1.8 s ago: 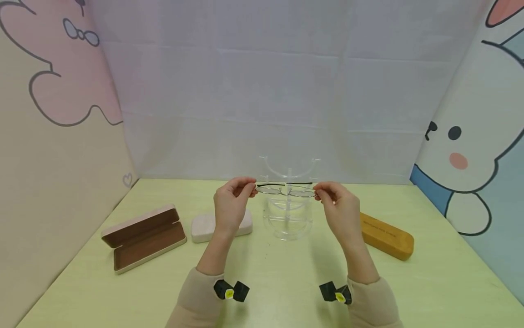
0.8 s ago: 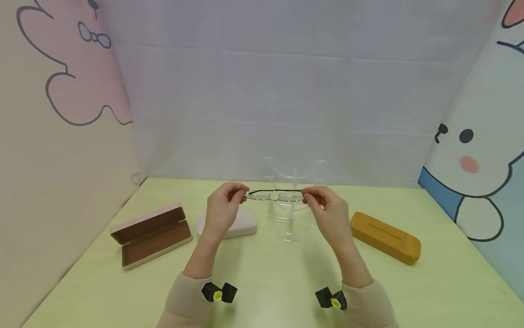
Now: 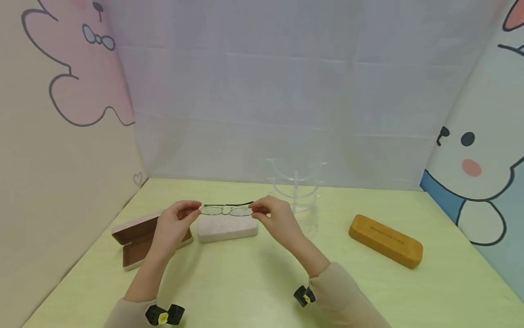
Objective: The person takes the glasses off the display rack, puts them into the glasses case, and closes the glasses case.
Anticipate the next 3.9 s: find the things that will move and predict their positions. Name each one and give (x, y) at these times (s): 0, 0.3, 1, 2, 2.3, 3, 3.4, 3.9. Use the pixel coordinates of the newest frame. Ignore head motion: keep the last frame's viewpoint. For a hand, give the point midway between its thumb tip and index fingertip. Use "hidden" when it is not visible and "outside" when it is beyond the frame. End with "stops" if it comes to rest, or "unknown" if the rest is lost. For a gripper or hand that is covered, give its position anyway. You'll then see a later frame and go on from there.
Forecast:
thin metal-framed glasses: (227, 210) (213, 215) (179, 231) (158, 240) stops
left hand: (199, 208) (187, 215) (152, 233) (130, 246) (130, 246) unknown
right hand: (249, 212) (234, 214) (203, 224) (181, 227) (181, 228) (182, 212) (174, 208) (174, 210)

